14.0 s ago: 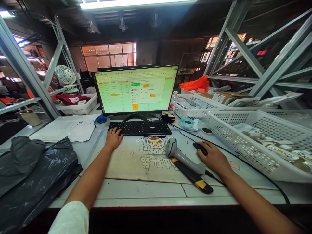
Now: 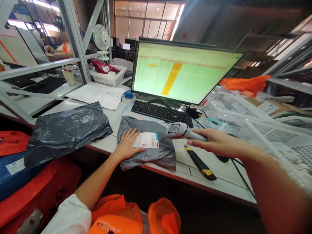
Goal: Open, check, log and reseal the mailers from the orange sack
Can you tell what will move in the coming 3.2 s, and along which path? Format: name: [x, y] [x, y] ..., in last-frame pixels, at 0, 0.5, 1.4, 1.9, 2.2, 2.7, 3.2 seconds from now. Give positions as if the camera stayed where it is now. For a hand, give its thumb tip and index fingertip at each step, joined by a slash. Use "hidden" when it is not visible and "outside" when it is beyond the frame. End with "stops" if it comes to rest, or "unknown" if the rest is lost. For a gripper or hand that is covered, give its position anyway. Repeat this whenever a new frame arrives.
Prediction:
small grey plastic mailer: [147, 143] [147, 144] [141, 138] [139, 138] [138, 138] [143, 152] [140, 152]
grey barcode scanner: [200, 139] [202, 143] [219, 152] stops
black and yellow utility knife: [200, 164] [200, 164] [200, 164] [192, 156] [191, 154] [156, 142] [188, 142]
left hand: [144, 149]/[140, 132] [163, 161]/[161, 137] [148, 137]/[150, 130] unknown

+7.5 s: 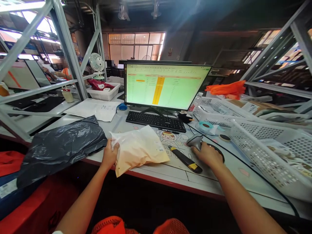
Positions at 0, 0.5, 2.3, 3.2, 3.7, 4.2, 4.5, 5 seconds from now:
large dark grey plastic mailer: [62, 146] [62, 146] [91, 149] [129, 117] [134, 167] stops
grey barcode scanner: [199, 144] [202, 150] [202, 150] [197, 143] [202, 134] [162, 135] [180, 139] hidden
left hand: [118, 143]/[116, 141] [119, 143]/[117, 141] [107, 155]/[110, 146] [101, 130]/[102, 131] [115, 143]/[119, 147] [115, 143]/[120, 146] [108, 140]/[117, 143] [117, 147]/[114, 140]
right hand: [192, 146]/[201, 147] [166, 130]/[168, 125] [232, 162]/[234, 158] [195, 146]/[202, 147] [203, 141]/[220, 148] [168, 136]/[175, 141] [181, 143]/[187, 146] [179, 129]/[181, 125]

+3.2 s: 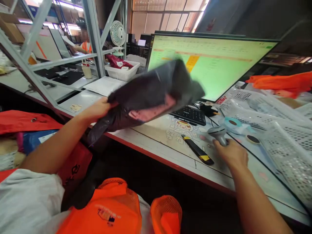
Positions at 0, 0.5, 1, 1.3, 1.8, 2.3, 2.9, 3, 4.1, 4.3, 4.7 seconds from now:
large dark grey plastic mailer: [149, 98] [145, 146] [145, 149] [145, 145] [144, 147] [145, 148] [250, 125] [218, 184] [146, 145] [145, 143] [139, 146]
grey barcode scanner: [219, 136] [240, 122] [192, 113] [202, 127] hidden hidden hidden [220, 141] stops
black and yellow utility knife: [197, 150] [197, 150] [197, 150] [197, 150] [197, 150] [197, 150] [207, 143] [209, 141] [153, 136] [145, 136] [201, 148]
left hand: [120, 106]/[121, 108] [130, 121]/[133, 126] [130, 121]/[134, 126] [125, 117]/[131, 122] [131, 126]/[128, 120] [131, 125]/[129, 123] [147, 134]/[163, 135] [147, 135]/[160, 134] [129, 120]/[129, 122] [130, 118]/[130, 121] [128, 120]/[126, 120]
right hand: [214, 139]/[223, 142] [233, 132]/[250, 144] [191, 121]/[196, 128] [199, 134]/[205, 138] [201, 120]/[203, 116] [183, 117]/[187, 115] unknown

